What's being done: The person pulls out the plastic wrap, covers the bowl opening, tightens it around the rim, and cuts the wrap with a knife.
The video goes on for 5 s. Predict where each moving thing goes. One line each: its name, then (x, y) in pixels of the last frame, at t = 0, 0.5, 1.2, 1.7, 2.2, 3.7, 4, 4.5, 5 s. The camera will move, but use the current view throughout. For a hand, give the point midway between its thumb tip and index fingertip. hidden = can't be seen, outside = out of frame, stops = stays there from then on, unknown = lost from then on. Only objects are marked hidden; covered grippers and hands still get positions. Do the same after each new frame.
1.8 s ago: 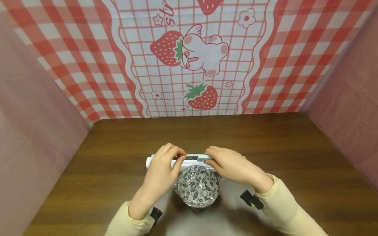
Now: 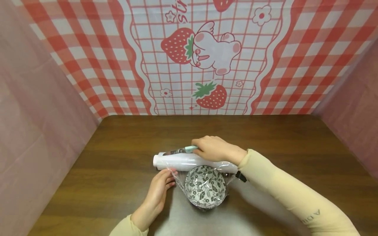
folding knife with mint-green handle: (187, 149) (179, 151) (176, 151) (174, 150) (169, 153) (176, 151) (178, 149) (177, 152) (172, 158)
left hand: (178, 170) (172, 168) (169, 168) (168, 168) (169, 167) (169, 168) stops
right hand: (197, 151) (189, 152) (185, 151) (183, 150) (178, 153) (184, 151) (187, 149) (187, 152) (181, 157)

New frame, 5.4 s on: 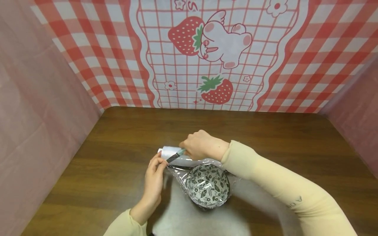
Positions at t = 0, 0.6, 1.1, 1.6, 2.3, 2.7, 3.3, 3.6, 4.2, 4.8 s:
folding knife with mint-green handle: (180, 153) (189, 152) (196, 152) (204, 153) (215, 155) (221, 156) (231, 159) (235, 160) (246, 162) (259, 163)
right hand: (189, 151) (197, 152) (204, 153) (213, 155) (223, 157) (229, 158) (240, 161) (244, 162) (256, 163) (269, 164)

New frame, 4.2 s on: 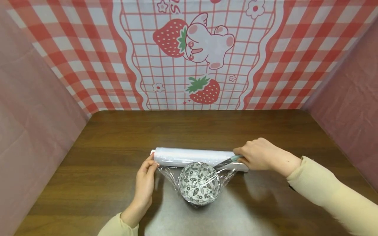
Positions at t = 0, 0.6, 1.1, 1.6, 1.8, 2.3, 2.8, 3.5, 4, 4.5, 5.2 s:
folding knife with mint-green handle: (234, 159) (246, 158) (255, 160) (260, 162) (265, 162) (286, 157) (283, 155) (274, 168) (273, 173) stops
right hand: (244, 159) (255, 159) (264, 162) (270, 162) (277, 163) (291, 158) (288, 160) (281, 172) (278, 178) (278, 174) (216, 172)

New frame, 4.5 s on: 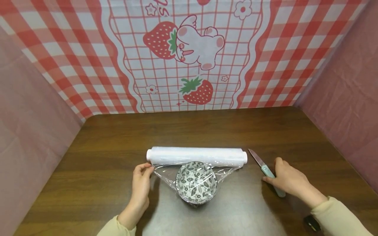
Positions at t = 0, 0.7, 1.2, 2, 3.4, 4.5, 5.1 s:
white roll of plastic wrap: (197, 156) (197, 156) (197, 156) (197, 150) (197, 140) stops
left hand: (157, 165) (184, 161) (196, 161) (193, 161) (190, 163) (190, 161) (189, 165)
right hand: (271, 171) (209, 171) (196, 167) (199, 162) (208, 161) (208, 159) (220, 162)

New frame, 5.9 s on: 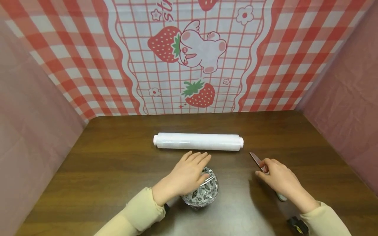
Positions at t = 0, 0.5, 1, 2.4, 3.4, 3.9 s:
folding knife with mint-green handle: (267, 173) (267, 174) (267, 174) (240, 165) (208, 151) (200, 140)
left hand: (214, 164) (222, 166) (229, 170) (233, 165) (206, 149) (196, 138)
right hand: (260, 169) (276, 177) (276, 180) (246, 167) (217, 152) (206, 141)

